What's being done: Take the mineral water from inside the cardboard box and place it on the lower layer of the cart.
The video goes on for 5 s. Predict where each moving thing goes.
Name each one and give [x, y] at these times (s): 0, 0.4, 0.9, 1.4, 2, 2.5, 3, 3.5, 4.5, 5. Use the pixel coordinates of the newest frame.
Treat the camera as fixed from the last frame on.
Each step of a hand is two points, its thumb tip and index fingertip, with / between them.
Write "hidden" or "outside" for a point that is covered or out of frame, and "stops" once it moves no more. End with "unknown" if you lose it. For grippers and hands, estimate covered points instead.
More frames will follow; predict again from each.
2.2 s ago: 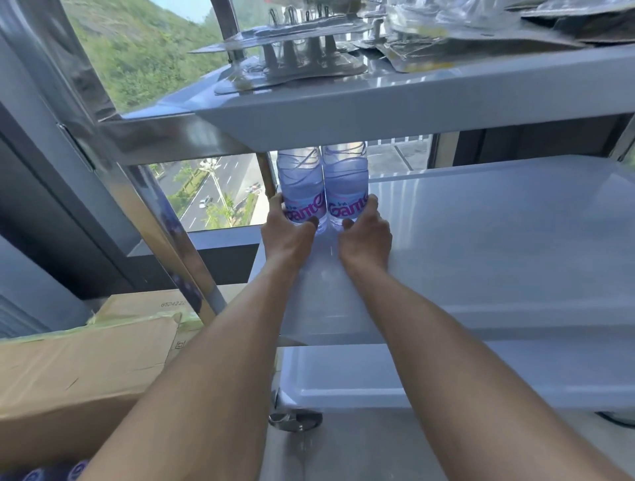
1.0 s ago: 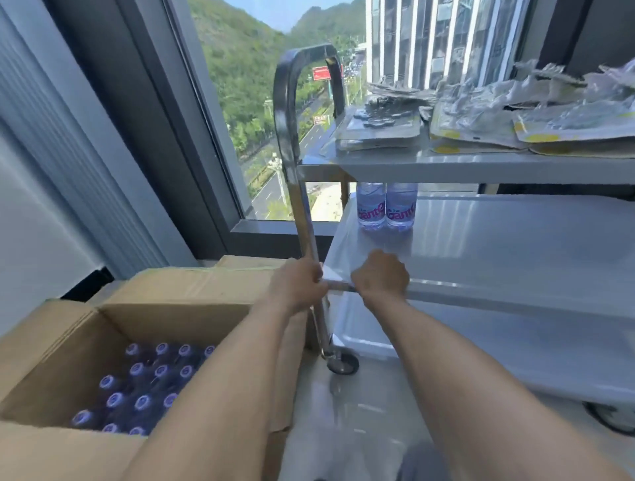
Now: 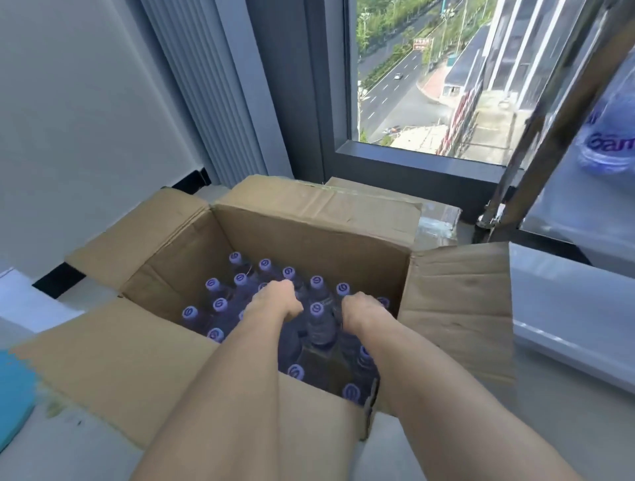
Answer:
Ganten water bottle: [320, 326] [323, 322] [310, 305] [275, 212] [399, 288] [518, 283] outside outside outside outside
Ganten water bottle: hidden [349, 334] [344, 312] [367, 218] [520, 298] [631, 286] outside outside outside outside
left hand: [294, 306]/[284, 300] [325, 320]/[312, 308] [316, 294]/[307, 290] [222, 200]/[251, 193] [375, 262]/[406, 268] unknown
right hand: [348, 318]/[347, 311] [343, 313]/[347, 305] [333, 295]/[344, 294] [413, 174]/[413, 172] [580, 228]/[565, 236] unknown

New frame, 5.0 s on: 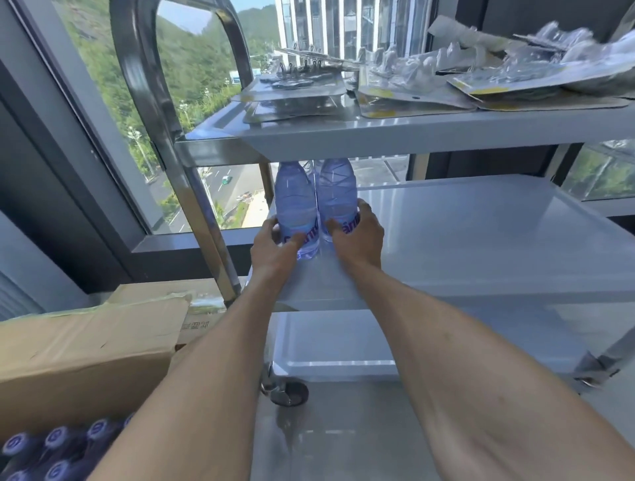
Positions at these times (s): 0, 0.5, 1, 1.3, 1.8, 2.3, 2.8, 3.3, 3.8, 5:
left hand: [302, 234]/[289, 216] [303, 232]/[287, 214] [300, 241]/[285, 223] [297, 239]/[270, 215] [301, 227]/[283, 214] [302, 239]/[284, 224] [310, 240]/[286, 221] [307, 242]/[297, 224] [304, 243]/[283, 231] outside
right hand: [328, 222]/[346, 205] [351, 236]/[356, 217] [331, 239]/[351, 220] [331, 239]/[354, 219] [331, 236]/[354, 220] [385, 242]/[385, 231] [377, 244]/[379, 231] [351, 242]/[358, 230] [343, 245]/[362, 235] [124, 432]/[131, 419]

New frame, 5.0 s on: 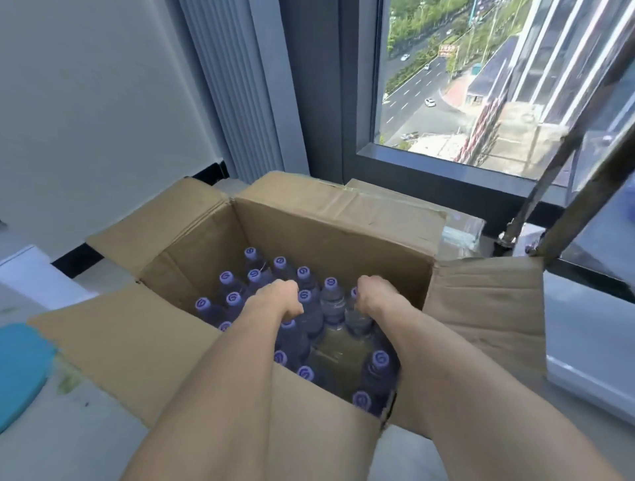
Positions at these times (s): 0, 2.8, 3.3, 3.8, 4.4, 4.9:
Ganten water bottle: [358, 315] hidden hidden hidden outside hidden

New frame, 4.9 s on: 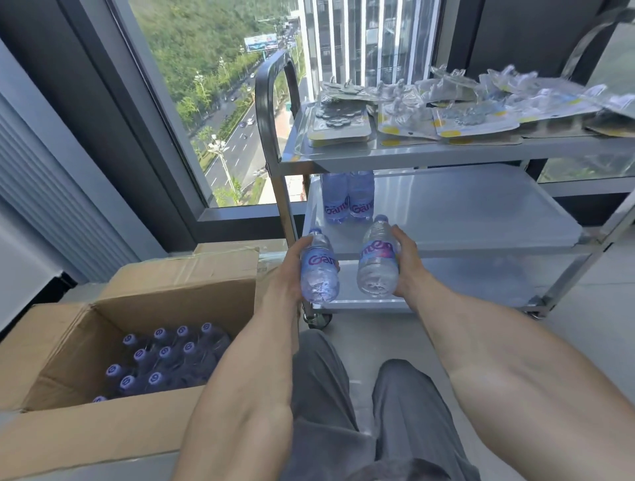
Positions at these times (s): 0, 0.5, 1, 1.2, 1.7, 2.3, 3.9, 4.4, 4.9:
Ganten water bottle: [319, 268] [331, 261] [327, 225] [330, 212] [334, 206] stops
Ganten water bottle: [378, 258] [372, 257] [373, 225] [374, 214] [371, 204] [366, 203] stops
left hand: [319, 240]/[327, 256] [333, 239]/[332, 249] [339, 207]/[322, 213] [343, 200]/[324, 194] [340, 209]/[325, 191] [346, 217]/[324, 209] [194, 369]/[188, 367] unknown
right hand: [386, 225]/[369, 243] [369, 231]/[370, 244] [368, 201]/[375, 214] [373, 195]/[378, 204] [367, 197]/[371, 188] [366, 217]/[373, 209] [257, 287]/[252, 288] [268, 293]/[265, 291] [260, 316]/[263, 303]

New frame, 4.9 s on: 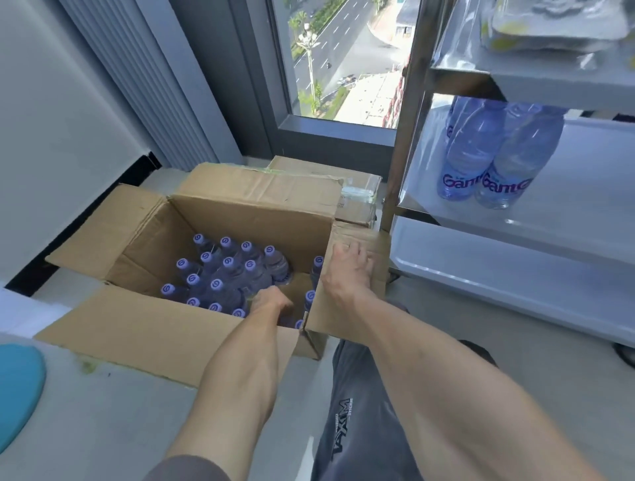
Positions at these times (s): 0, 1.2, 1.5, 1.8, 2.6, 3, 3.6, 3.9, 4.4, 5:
Ganten water bottle: [470, 154] [470, 154] [470, 154] [470, 154] [478, 147] [474, 149] [477, 153] [477, 151] [478, 150] [476, 142]
Ganten water bottle: [518, 161] [518, 161] [518, 161] [518, 161] [518, 161] [518, 161] [518, 161] [518, 161] [518, 161] [533, 151]
Ganten water bottle: hidden [393, 239] [486, 232] [600, 210] [591, 169] [574, 164] [563, 163] [561, 158] [556, 145] [551, 142]
left hand: [287, 307]/[276, 303] [352, 187]/[352, 203] [439, 259]/[445, 256] [488, 240]/[477, 219] [498, 179]/[449, 147] [484, 172]/[452, 151] [498, 186]/[445, 159] [496, 181]/[449, 147] [501, 180]/[443, 154] [550, 181]/[537, 135]
right hand: [332, 267]/[337, 252] [385, 217]/[408, 225] [465, 216]/[520, 214] [556, 218]/[627, 214] [563, 203]/[626, 172] [554, 199]/[580, 186] [544, 200]/[573, 185] [544, 193]/[573, 179] [543, 180]/[566, 166] [546, 172]/[560, 164]

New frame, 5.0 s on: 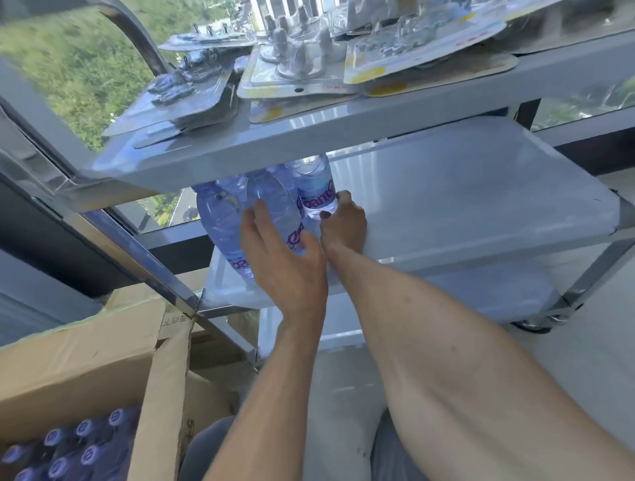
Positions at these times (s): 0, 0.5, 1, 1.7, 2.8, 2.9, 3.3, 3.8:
Ganten water bottle: [315, 185] [314, 175] [313, 168] [308, 166] hidden hidden hidden hidden
left hand: [301, 233]/[255, 199] [279, 185]/[251, 165] [277, 190]/[244, 163] [276, 192]/[240, 170] [78, 473]/[84, 462] outside outside outside
right hand: [327, 212]/[336, 200] [325, 196]/[336, 186] [325, 183]/[334, 173] [321, 182]/[328, 157] [159, 368]/[152, 364] [96, 398]/[87, 402] [116, 462]/[124, 449] [153, 475]/[159, 461]

